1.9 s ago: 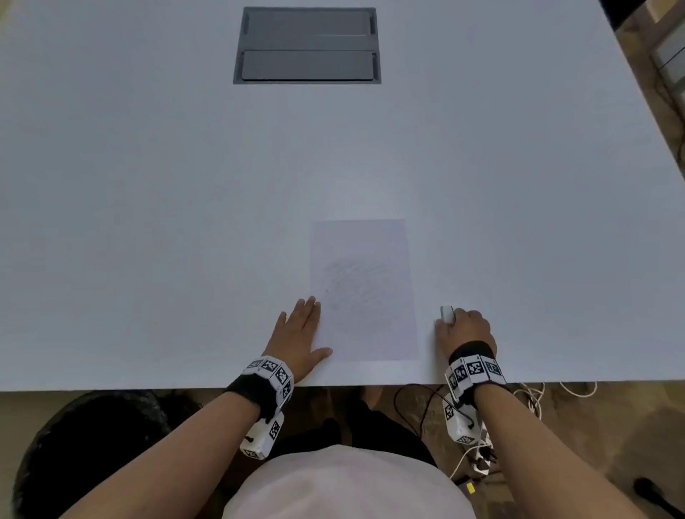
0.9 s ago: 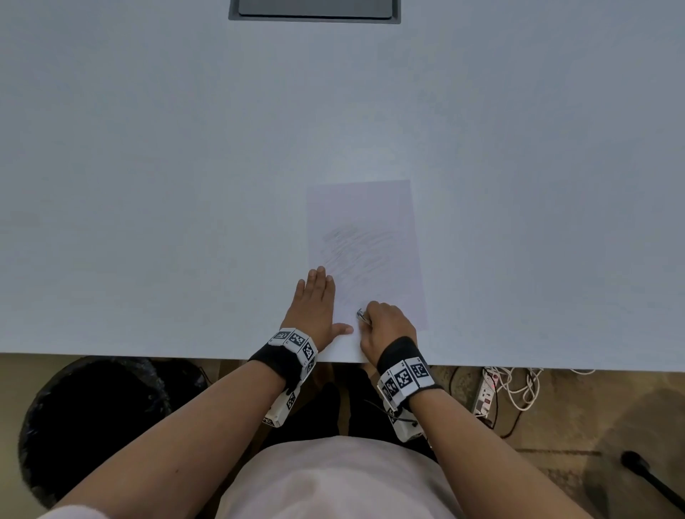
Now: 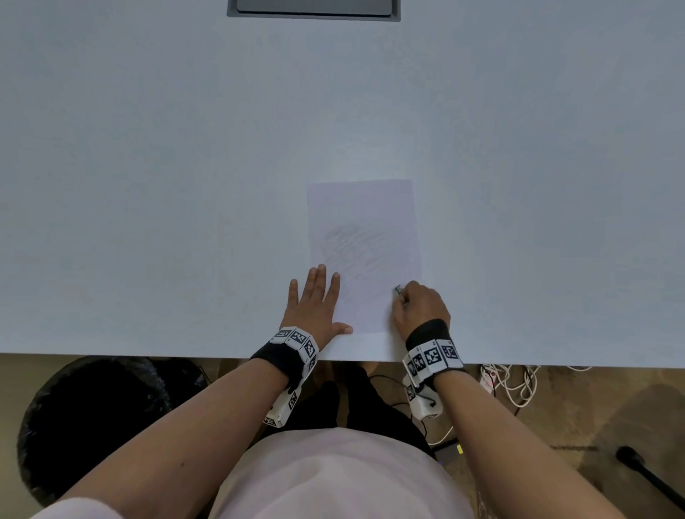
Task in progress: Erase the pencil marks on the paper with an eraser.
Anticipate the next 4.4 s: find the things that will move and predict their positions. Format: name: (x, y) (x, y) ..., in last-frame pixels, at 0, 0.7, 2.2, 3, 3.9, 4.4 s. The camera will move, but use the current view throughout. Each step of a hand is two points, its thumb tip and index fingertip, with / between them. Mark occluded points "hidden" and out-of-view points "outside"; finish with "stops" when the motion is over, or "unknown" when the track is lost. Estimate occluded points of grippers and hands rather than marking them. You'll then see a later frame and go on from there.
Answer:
small white eraser: (399, 292) (361, 307) (390, 299) (412, 298) (393, 292) (394, 290)
right hand: (393, 295)/(399, 302) (362, 310)/(368, 314) (380, 305)/(386, 314) (408, 297)/(413, 310) (395, 294)/(401, 304) (387, 293)/(393, 305)

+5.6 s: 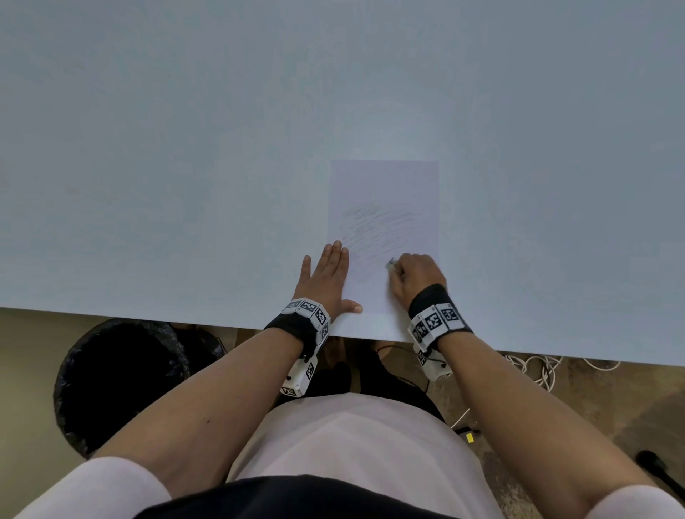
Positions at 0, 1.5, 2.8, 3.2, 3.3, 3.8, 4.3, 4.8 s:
small white eraser: (393, 264) (386, 259) (383, 257) (379, 260) (392, 253) (416, 255) (417, 263) (409, 260)
right hand: (397, 264)/(404, 276) (387, 261)/(394, 269) (384, 260)/(390, 266) (382, 260)/(389, 267) (393, 253)/(400, 260) (412, 255)/(418, 264) (414, 262)/(419, 273) (401, 263)/(406, 275)

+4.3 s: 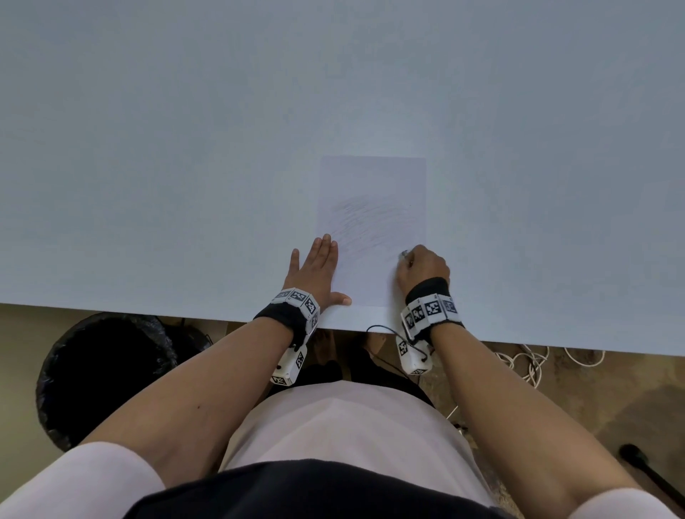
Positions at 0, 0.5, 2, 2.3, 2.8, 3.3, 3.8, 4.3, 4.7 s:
small white eraser: (405, 256) (397, 253) (390, 267) (379, 280) (390, 279) (384, 284) (389, 279) (410, 257) (389, 268)
right hand: (402, 255)/(407, 266) (389, 255)/(394, 267) (388, 265)/(395, 276) (383, 281)/(392, 289) (389, 279)/(398, 289) (389, 279)/(398, 291) (387, 277)/(395, 290) (413, 256)/(419, 268) (394, 263)/(402, 276)

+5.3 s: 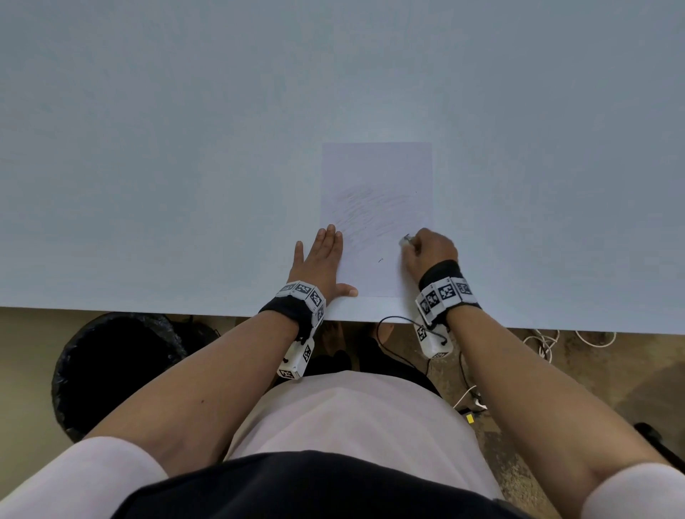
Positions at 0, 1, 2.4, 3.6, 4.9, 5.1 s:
small white eraser: (407, 241) (398, 240) (391, 254) (423, 265) (416, 259) (378, 280)
right hand: (409, 238)/(416, 250) (404, 235)/(411, 246) (398, 251)/(405, 263) (425, 265)/(433, 276) (414, 257)/(420, 269) (378, 282)/(388, 289)

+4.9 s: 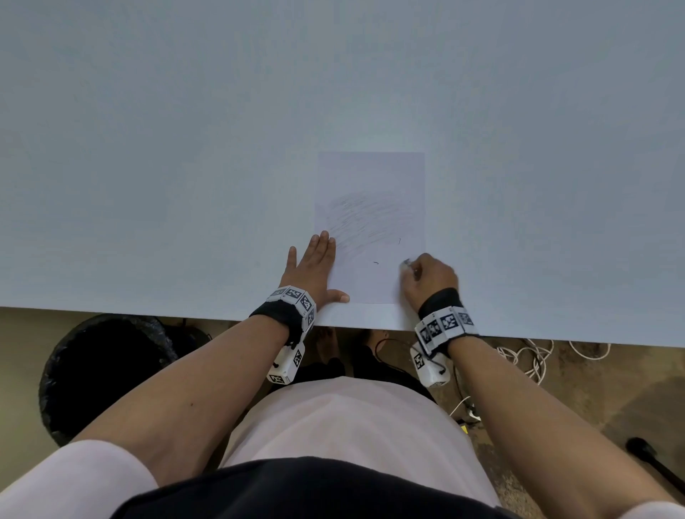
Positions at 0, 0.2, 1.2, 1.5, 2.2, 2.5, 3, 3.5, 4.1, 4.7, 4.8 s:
small white eraser: (407, 266) (369, 286) (363, 273) (387, 252) (339, 274) (342, 249) (338, 240) (339, 237) (338, 232) (326, 260) (330, 254)
right hand: (405, 264)/(411, 276) (369, 289)/(379, 296) (365, 273)/(374, 280) (386, 255)/(394, 261) (344, 277)/(349, 275) (347, 249)/(355, 251) (342, 240)/(353, 248) (343, 236)/(352, 245) (338, 239)/(347, 249) (330, 257)/(339, 265) (332, 252)/(343, 261)

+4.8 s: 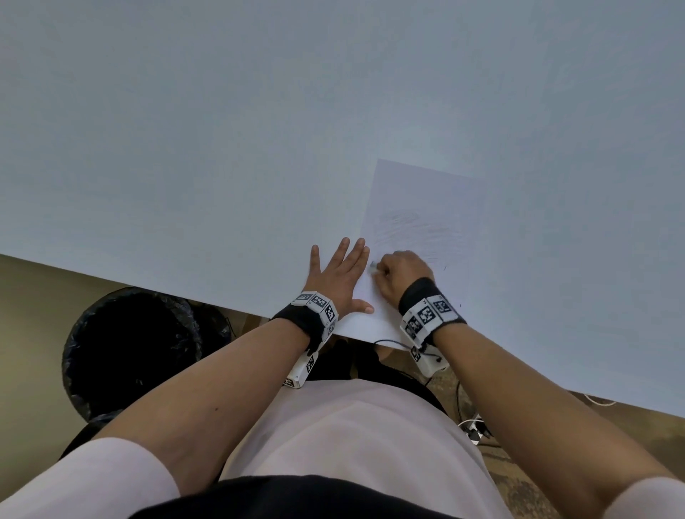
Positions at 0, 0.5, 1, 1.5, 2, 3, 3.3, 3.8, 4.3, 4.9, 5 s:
small white eraser: (375, 268) (383, 283) (385, 278) (392, 264) (396, 261) (410, 248) (389, 259) (394, 275) (408, 266) (405, 275) (427, 266)
right hand: (377, 267)/(386, 277) (389, 279)/(398, 290) (387, 279)/(396, 291) (397, 260)/(405, 273) (397, 259)/(406, 273) (410, 247)/(416, 261) (394, 255)/(401, 269) (397, 274)/(404, 288) (411, 266)/(416, 281) (411, 272)/(416, 286) (424, 265)/(429, 279)

